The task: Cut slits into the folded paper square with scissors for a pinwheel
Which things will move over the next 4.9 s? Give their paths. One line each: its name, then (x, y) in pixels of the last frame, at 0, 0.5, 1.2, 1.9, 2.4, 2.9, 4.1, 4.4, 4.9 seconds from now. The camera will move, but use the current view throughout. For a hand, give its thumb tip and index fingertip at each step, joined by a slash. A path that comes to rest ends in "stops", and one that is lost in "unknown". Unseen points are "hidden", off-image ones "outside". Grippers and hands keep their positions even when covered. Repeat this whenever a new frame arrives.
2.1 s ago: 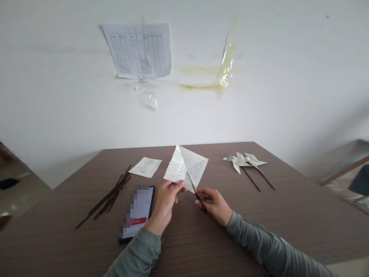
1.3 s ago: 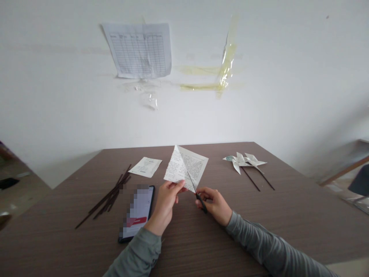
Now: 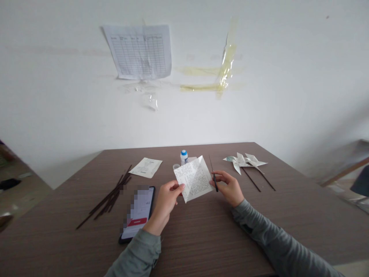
creased printed paper square: (194, 178) (198, 171) (195, 178) (193, 174) (192, 174) (179, 167) (174, 164) stops
black-handled scissors: (214, 176) (219, 174) (211, 180) (210, 179) (210, 179) (204, 187) (198, 201) stops
left hand: (189, 185)/(184, 188) (192, 186)/(187, 187) (187, 185)/(182, 190) (194, 188)/(191, 187) (194, 189)/(189, 186) (183, 180)/(179, 182) (179, 177)/(174, 180) stops
right hand: (207, 180)/(210, 174) (209, 177)/(214, 172) (204, 185)/(208, 178) (201, 184)/(207, 177) (201, 184)/(207, 177) (197, 191)/(200, 190) (191, 211)/(196, 206) stops

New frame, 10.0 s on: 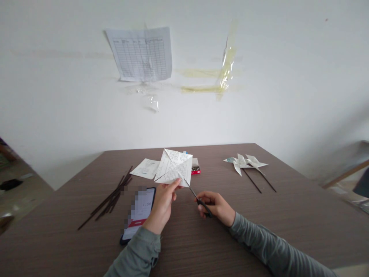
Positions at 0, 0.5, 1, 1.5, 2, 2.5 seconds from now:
creased printed paper square: (175, 168) (177, 168) (177, 168) (177, 169) (179, 170) (183, 170)

